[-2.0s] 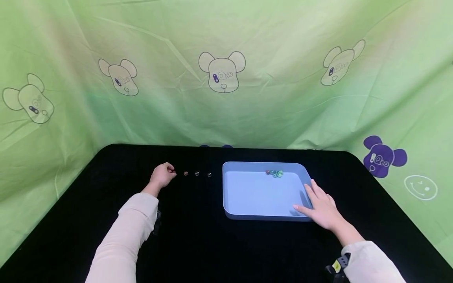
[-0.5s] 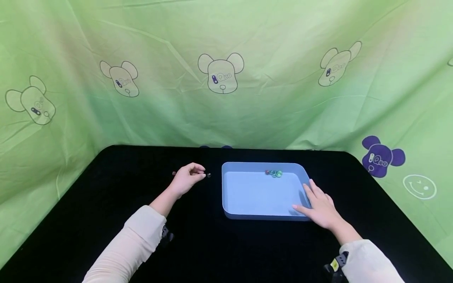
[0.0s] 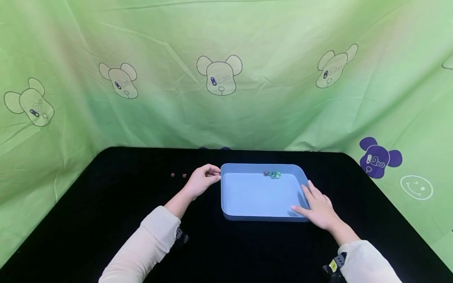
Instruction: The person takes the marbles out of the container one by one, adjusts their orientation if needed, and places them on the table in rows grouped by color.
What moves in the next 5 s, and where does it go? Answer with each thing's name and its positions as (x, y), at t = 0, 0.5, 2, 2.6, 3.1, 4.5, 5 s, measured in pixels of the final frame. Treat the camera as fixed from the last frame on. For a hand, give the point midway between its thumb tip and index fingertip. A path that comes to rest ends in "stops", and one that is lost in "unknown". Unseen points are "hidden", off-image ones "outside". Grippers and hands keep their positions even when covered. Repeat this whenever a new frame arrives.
left hand: (232, 174) (249, 173) (277, 170) (280, 169) (278, 168) (279, 173) (279, 173)

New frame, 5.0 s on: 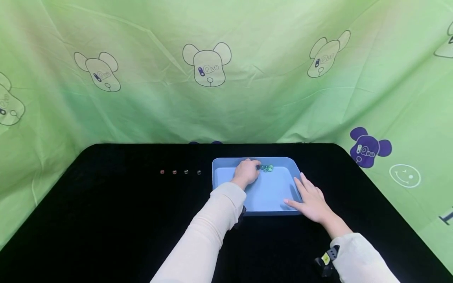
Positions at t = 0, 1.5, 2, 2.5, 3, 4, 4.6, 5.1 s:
red glass marble: (258, 167) (252, 170) (249, 171) (235, 171) (218, 170) (180, 169) (160, 168) (152, 170)
left hand: (272, 167) (267, 172) (263, 173) (249, 172) (232, 170) (194, 169) (173, 166) (166, 168)

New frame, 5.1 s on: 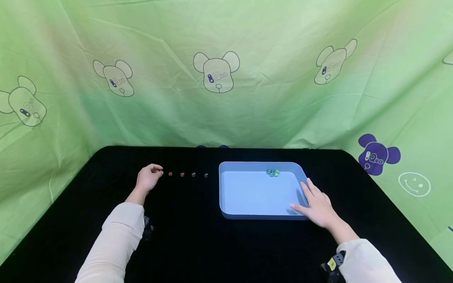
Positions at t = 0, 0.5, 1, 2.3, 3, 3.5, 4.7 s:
left hand: (174, 170) (173, 172) (171, 172) (170, 173) (175, 173) (193, 172) (231, 171)

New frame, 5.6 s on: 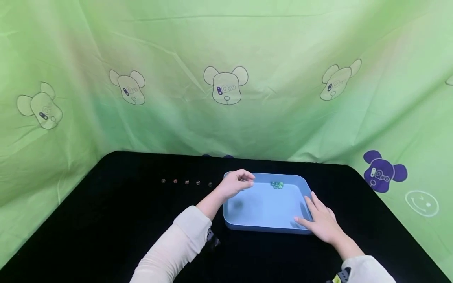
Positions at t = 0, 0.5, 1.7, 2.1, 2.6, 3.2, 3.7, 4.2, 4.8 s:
left hand: (266, 182) (276, 181) (287, 182) (287, 183) (286, 185) (287, 184) (289, 184) (289, 186) (287, 189)

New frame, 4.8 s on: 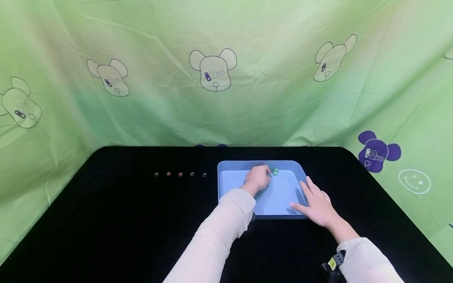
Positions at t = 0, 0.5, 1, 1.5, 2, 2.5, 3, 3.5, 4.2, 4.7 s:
green glass marble: (270, 174) (270, 174) (261, 174) (244, 178) (225, 182) (209, 182) (203, 185) stops
left hand: (282, 176) (282, 176) (274, 174) (257, 179) (237, 181) (222, 182) (216, 186) stops

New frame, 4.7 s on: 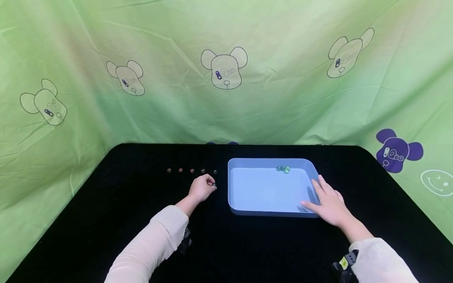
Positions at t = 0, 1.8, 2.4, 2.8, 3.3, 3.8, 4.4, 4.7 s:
left hand: (227, 186) (265, 180) (283, 169) (289, 167) (295, 164) (293, 163) (289, 167) (289, 167)

